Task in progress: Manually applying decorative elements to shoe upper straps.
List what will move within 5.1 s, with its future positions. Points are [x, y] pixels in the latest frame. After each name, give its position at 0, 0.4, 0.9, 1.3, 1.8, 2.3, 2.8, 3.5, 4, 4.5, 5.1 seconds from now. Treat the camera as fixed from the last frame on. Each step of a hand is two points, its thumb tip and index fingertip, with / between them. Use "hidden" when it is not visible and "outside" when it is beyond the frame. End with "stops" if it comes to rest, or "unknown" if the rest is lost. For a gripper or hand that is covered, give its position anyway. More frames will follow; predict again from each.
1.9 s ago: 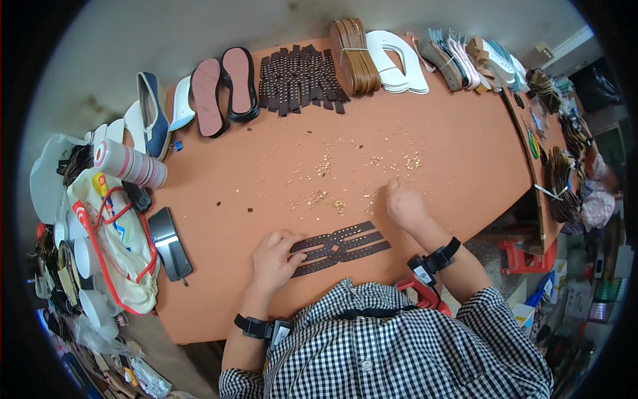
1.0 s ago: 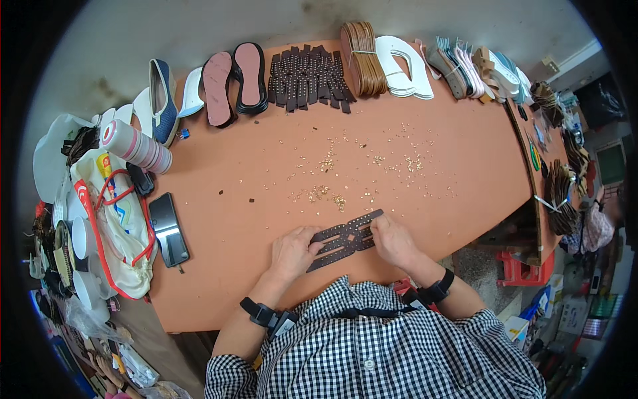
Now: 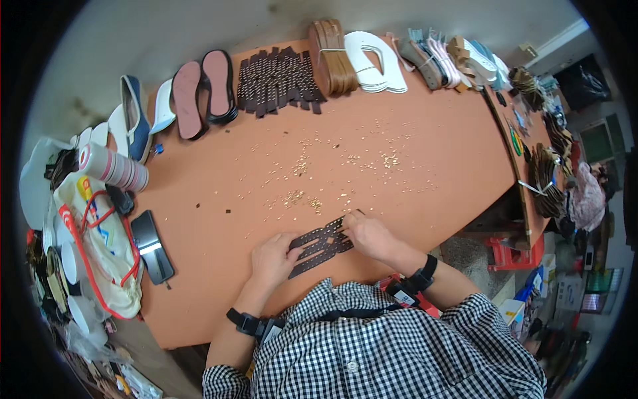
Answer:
left hand: [298, 251]/[295, 238] [298, 251]/[295, 238] [294, 256]/[291, 243] [294, 256]/[290, 243] [291, 258]/[287, 245] [289, 258]/[287, 246] [292, 260]/[288, 248] [292, 262]/[288, 250] [295, 258]/[291, 247] [295, 255]/[293, 244] [298, 255]/[295, 244]
right hand: [351, 229]/[352, 223] [346, 231]/[349, 224] [375, 168]/[402, 145] [341, 179]/[371, 151] [358, 169]/[367, 154] [409, 167]/[406, 163] [408, 153]/[407, 151] [401, 146]/[400, 142] [399, 149]/[403, 148] [369, 160]/[371, 157] [355, 158]/[354, 152]

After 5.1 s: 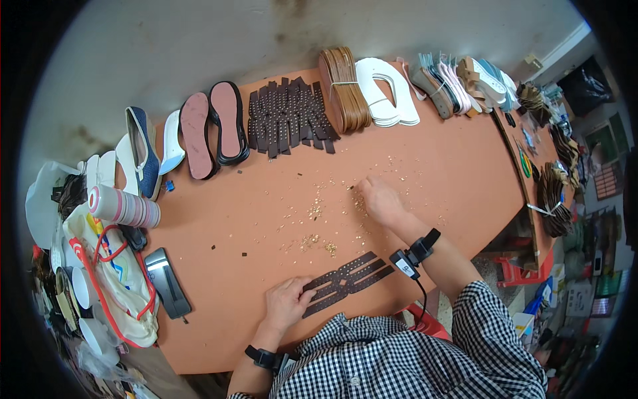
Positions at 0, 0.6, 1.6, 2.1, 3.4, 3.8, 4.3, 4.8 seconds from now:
right hand: [366, 195]/[365, 189] [366, 189]/[368, 185] [362, 271]/[362, 265] [364, 275]/[361, 268] [361, 273]/[361, 267] [360, 272]/[362, 267] [361, 273]/[362, 269] [357, 272]/[354, 267]

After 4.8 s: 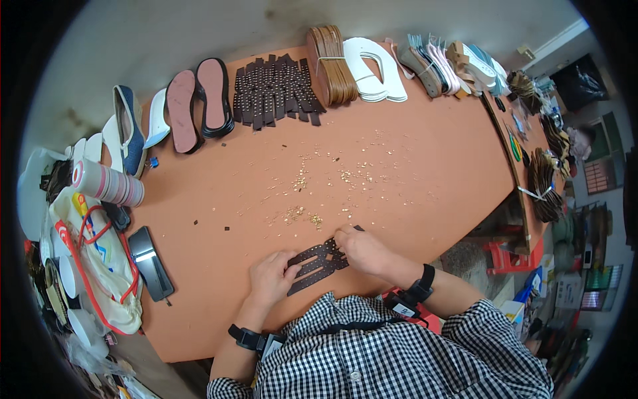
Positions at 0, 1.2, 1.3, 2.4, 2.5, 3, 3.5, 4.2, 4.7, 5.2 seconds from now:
right hand: [345, 250]/[341, 244] [369, 200]/[364, 192] [369, 199]/[364, 192] [368, 193]/[369, 188] [366, 194]/[368, 189] [344, 252]/[345, 246] [345, 253]/[346, 247] [341, 251]/[334, 240] [362, 187]/[361, 184] [359, 191]/[361, 188]

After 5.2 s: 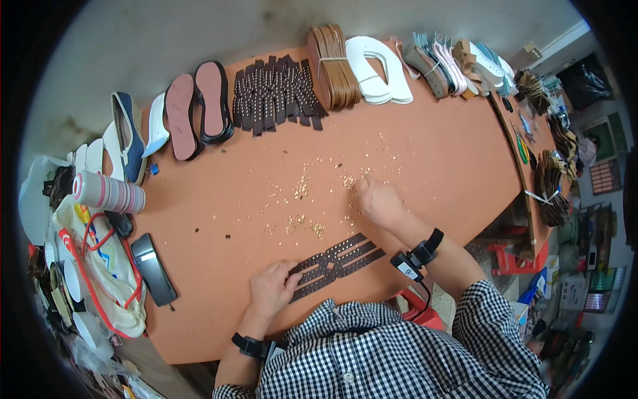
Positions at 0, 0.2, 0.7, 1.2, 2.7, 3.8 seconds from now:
right hand: [364, 194]/[365, 191] [365, 189]/[367, 186] [347, 258]/[345, 252] [342, 259]/[343, 254] [346, 256]/[340, 247] [339, 258]/[340, 251]

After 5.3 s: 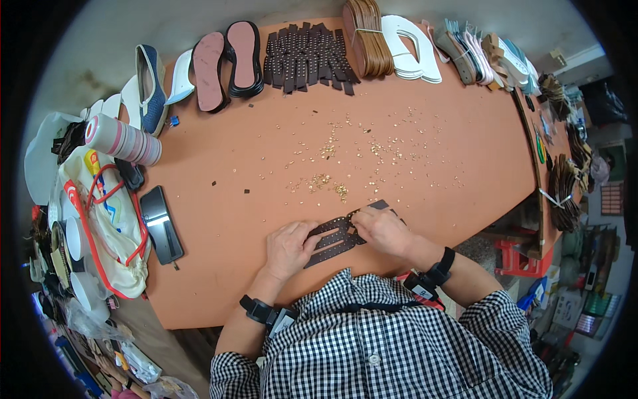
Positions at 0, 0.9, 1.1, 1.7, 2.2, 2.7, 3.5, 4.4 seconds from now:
left hand: [317, 238]/[314, 227] [318, 237]/[315, 226] [317, 237]/[315, 227] [317, 237]/[315, 227] [317, 236]/[315, 226] [317, 237]/[315, 227] [307, 224]/[302, 213] [244, 233]/[241, 229]
right hand: [358, 228]/[356, 221] [358, 228]/[358, 221] [358, 228]/[356, 221] [356, 228]/[358, 222] [356, 226]/[358, 222] [353, 228]/[354, 218] [404, 187]/[406, 189] [390, 174]/[391, 172]

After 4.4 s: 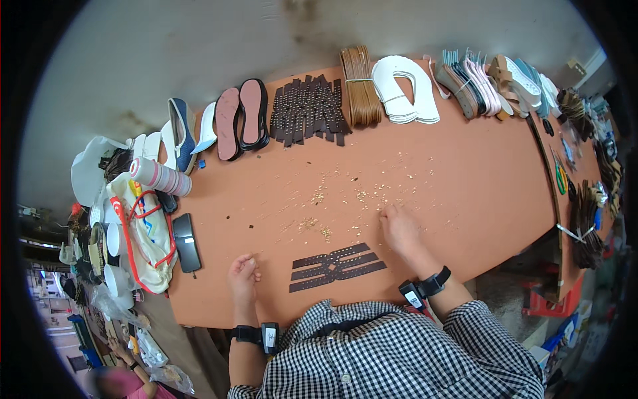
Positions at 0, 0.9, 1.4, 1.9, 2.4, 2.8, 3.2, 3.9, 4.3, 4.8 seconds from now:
left hand: [251, 259]/[250, 255] [266, 258]/[265, 254] [265, 260]/[264, 255] [283, 262]/[280, 255] [307, 271]/[307, 257] [310, 271]/[309, 256] [311, 270]/[309, 255] [308, 270]/[309, 255] [309, 273]/[309, 258] [306, 269]/[305, 257]
right hand: [384, 218]/[386, 215] [393, 214]/[396, 210] [376, 225]/[377, 222] [377, 222]/[380, 219] [362, 256]/[365, 252] [354, 263]/[355, 257] [354, 264]/[356, 258] [351, 259]/[350, 254] [348, 262]/[346, 253] [394, 220]/[397, 217]

